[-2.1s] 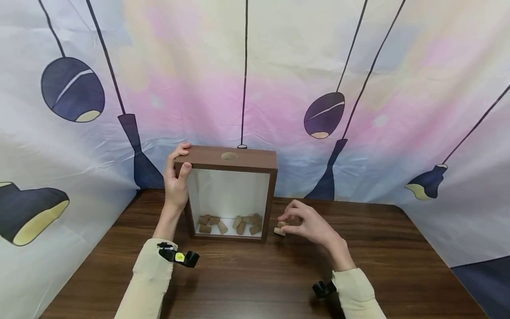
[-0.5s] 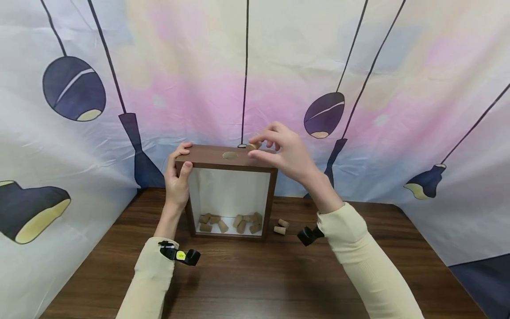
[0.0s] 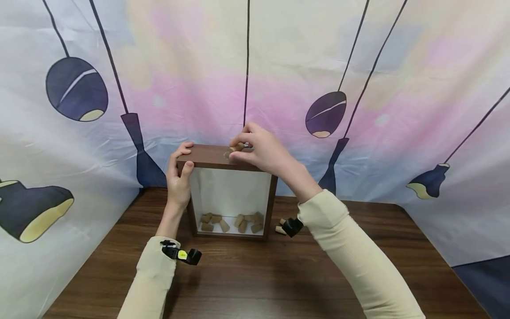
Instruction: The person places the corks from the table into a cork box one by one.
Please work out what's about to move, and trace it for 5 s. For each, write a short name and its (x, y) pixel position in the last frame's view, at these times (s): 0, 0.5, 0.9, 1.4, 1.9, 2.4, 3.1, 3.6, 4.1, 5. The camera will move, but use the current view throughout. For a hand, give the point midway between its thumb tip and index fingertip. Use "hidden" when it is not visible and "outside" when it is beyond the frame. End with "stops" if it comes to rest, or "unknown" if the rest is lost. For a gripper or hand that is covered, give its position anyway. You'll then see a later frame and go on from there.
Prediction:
tan wine cork: (234, 150) (228, 227) stops
tan wine cork: (280, 229) (280, 229) (280, 229) (280, 229) (280, 229) (281, 230) (281, 227) (286, 209) (296, 179) (259, 143)
right hand: (223, 153) (226, 152) (258, 153) (282, 170) (279, 205) (275, 226) (275, 230) (280, 212) (289, 183) (252, 146)

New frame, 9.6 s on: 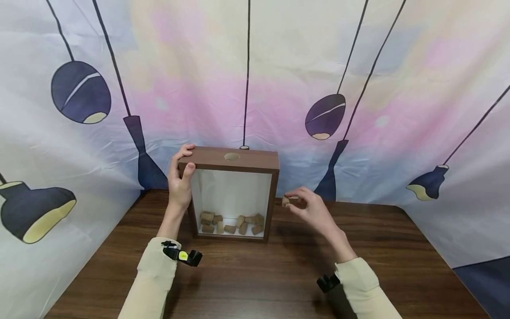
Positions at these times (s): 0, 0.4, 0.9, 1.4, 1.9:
tan wine cork: (285, 202) (292, 180) (278, 152) (239, 155) (231, 157)
right hand: (280, 201) (285, 180) (271, 151) (232, 152) (223, 154)

